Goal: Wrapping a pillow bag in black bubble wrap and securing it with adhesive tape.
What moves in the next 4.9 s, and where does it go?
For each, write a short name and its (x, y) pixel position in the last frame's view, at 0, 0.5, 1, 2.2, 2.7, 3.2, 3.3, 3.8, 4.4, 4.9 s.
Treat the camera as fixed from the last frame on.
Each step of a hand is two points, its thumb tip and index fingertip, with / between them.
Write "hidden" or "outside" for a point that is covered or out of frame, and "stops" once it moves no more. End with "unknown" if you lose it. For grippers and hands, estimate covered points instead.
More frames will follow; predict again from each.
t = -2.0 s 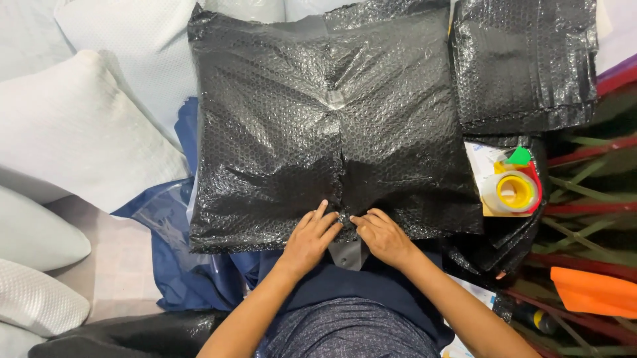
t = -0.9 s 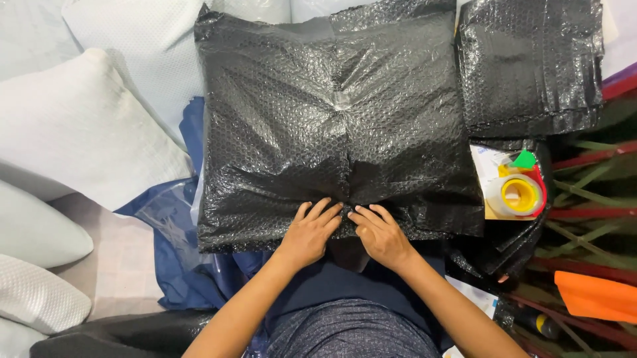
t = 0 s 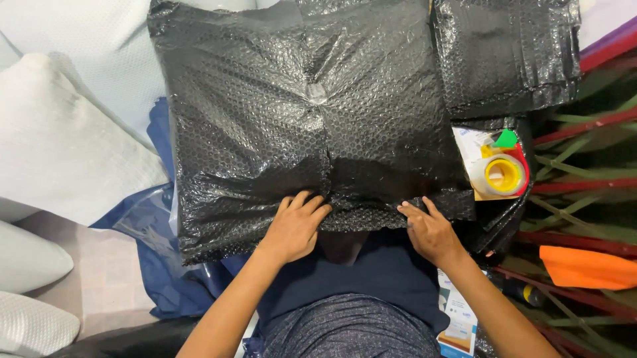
pillow bag wrapped in black bubble wrap: (313, 121) (316, 121) (313, 122) (317, 123) (318, 120) (313, 118) (313, 117) (312, 109) (309, 101) (310, 100)
piece of clear adhesive tape: hidden hidden hidden hidden hidden hidden hidden (347, 184) (351, 158) (356, 160)
left hand: (313, 229)/(328, 207) (314, 229)/(331, 209) (309, 228)/(330, 210) (325, 235)/(325, 202) (329, 216)/(329, 196) (319, 207)/(328, 194) (321, 207)/(326, 193) (322, 192)/(322, 186) (320, 175)/(322, 167) (317, 171)/(318, 163)
right hand: (405, 217)/(409, 223) (360, 233)/(375, 232) (350, 214)/(357, 219) (349, 206)/(357, 211) (352, 201)/(359, 206) (347, 197)/(358, 201) (348, 191)/(359, 197) (349, 180)/(356, 171) (352, 164)/(359, 157) (354, 155)/(364, 157)

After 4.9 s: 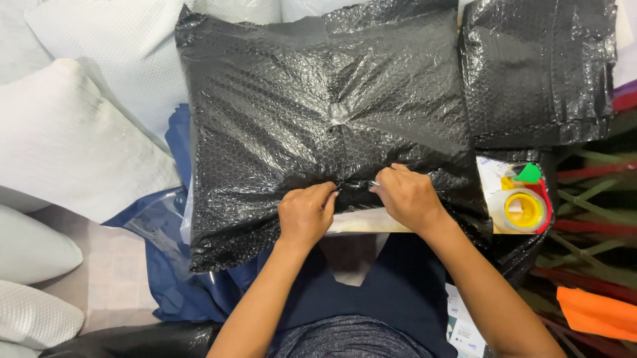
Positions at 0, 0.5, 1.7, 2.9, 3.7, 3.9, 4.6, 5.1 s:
pillow bag wrapped in black bubble wrap: (331, 121) (325, 122) (321, 124) (321, 123) stops
piece of clear adhesive tape: (374, 185) (370, 171) (372, 170) (361, 185) (350, 181) stops
right hand: (372, 180)/(383, 183) (370, 182)/(376, 172) (368, 183)/(373, 168) (358, 183)/(356, 185) (354, 184)/(351, 182) (355, 182)/(351, 184) (352, 182)/(352, 179) (352, 179)/(365, 175)

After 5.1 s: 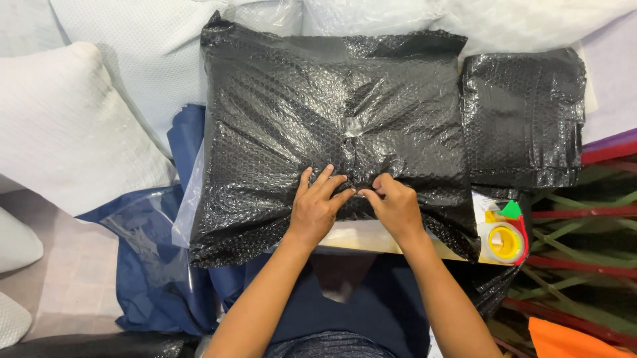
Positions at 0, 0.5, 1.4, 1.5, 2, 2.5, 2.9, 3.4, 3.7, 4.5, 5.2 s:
colorful tape dispenser with clear tape roll: (503, 237) (503, 237) (503, 237) (503, 237) (503, 237) (503, 237) (503, 237) (504, 238) (493, 238) (382, 280) (330, 299)
left hand: (346, 191)/(351, 189) (344, 192)/(350, 189) (345, 192)/(356, 188) (345, 193)/(356, 188) (342, 194)/(354, 190) (344, 200)/(354, 194) (348, 198)/(353, 193) (333, 238)/(345, 221) (318, 265)/(331, 253) (404, 286)/(405, 249) (350, 304)/(341, 264)
right hand: (364, 191)/(377, 188) (354, 210)/(356, 191) (373, 218)/(370, 195) (374, 218)/(372, 196) (483, 246)/(478, 237) (473, 188)/(478, 186) (471, 185)/(483, 189) (523, 256)/(552, 251) (517, 243)/(535, 232) (415, 294)/(417, 279) (359, 283)/(363, 284)

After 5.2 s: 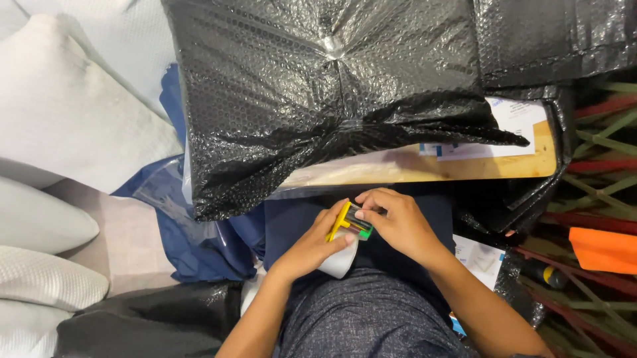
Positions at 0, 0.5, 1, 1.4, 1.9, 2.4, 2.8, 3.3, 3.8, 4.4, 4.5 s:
left hand: (355, 238)/(346, 201) (350, 214)/(354, 208) (345, 224)/(350, 213) (352, 226)/(353, 220) (345, 228)/(348, 221) (345, 234)/(343, 224) (345, 233)/(344, 226) (345, 228)/(345, 223) (346, 229)/(346, 226) (347, 231)/(348, 220) (348, 228)/(349, 218)
right hand: (362, 216)/(365, 217) (363, 212)/(369, 215) (361, 212)/(364, 216) (366, 211)/(368, 217) (361, 216)/(362, 220) (358, 228)/(356, 216) (358, 225)/(357, 222) (356, 217)/(354, 225) (354, 222)/(354, 223) (355, 216)/(356, 218) (356, 213)/(357, 215)

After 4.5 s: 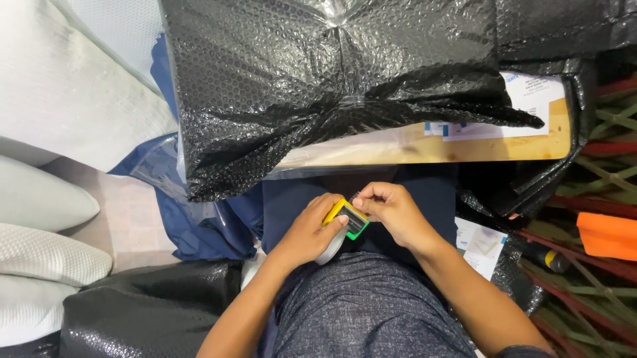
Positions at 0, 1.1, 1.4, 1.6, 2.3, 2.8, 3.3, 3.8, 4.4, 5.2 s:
pillow bag wrapped in black bubble wrap: (330, 54) (330, 54) (330, 54) (330, 54) (330, 54) (330, 54) (330, 54) (330, 54) (330, 54) (313, 45)
colorful tape dispenser with clear tape roll: (341, 229) (364, 198) (386, 197) (415, 213) (564, 142) (554, 121) stops
piece of clear adhesive tape: hidden (371, 174) (415, 210) hidden hidden hidden (420, 197) (336, 206) (321, 214) (264, 154)
left hand: (344, 217)/(345, 206) (374, 207)/(371, 177) (379, 174)/(397, 165) (403, 181)/(422, 170) (357, 187)/(372, 177) (361, 212)/(364, 190) (422, 204)/(422, 194) (321, 198)/(321, 196) (289, 206)/(282, 176) (189, 198)/(191, 186)
right hand: (354, 201)/(355, 203) (369, 170)/(369, 171) (413, 204)/(408, 197) (422, 221)/(422, 218) (576, 153)/(569, 147) (583, 154)/(604, 142) (426, 188)/(422, 164) (368, 218)/(339, 204) (325, 210)/(325, 209) (266, 160)/(256, 154)

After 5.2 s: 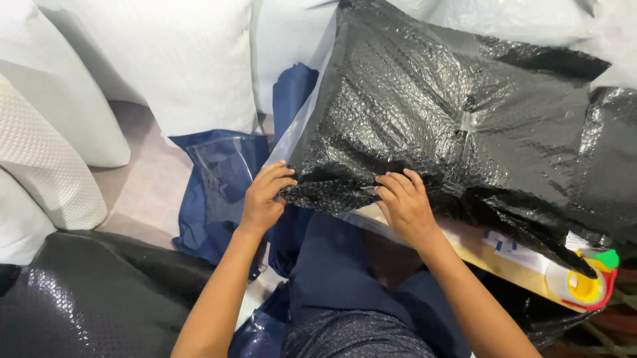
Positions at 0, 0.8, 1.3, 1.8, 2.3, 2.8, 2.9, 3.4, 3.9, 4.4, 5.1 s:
pillow bag wrapped in black bubble wrap: (443, 129) (457, 125) (455, 126) (459, 128) (459, 132) stops
piece of clear adhesive tape: (378, 191) (396, 175) (395, 172) (402, 162) (401, 162) (352, 133) (357, 132) stops
left hand: (279, 189)/(296, 182) (291, 147)/(299, 154) (300, 132)/(305, 140) (300, 132)/(308, 145) (314, 132)/(317, 143) (312, 134)/(320, 142) (298, 138)/(309, 139) (322, 125)/(323, 126) (311, 124)/(313, 130) (317, 125)/(314, 131) (311, 125)/(317, 122)
right hand: (373, 196)/(375, 187) (391, 181)/(405, 164) (378, 186)/(396, 167) (387, 169)/(403, 162) (389, 178)/(408, 159) (343, 153)/(351, 127) (346, 152)/(355, 125) stops

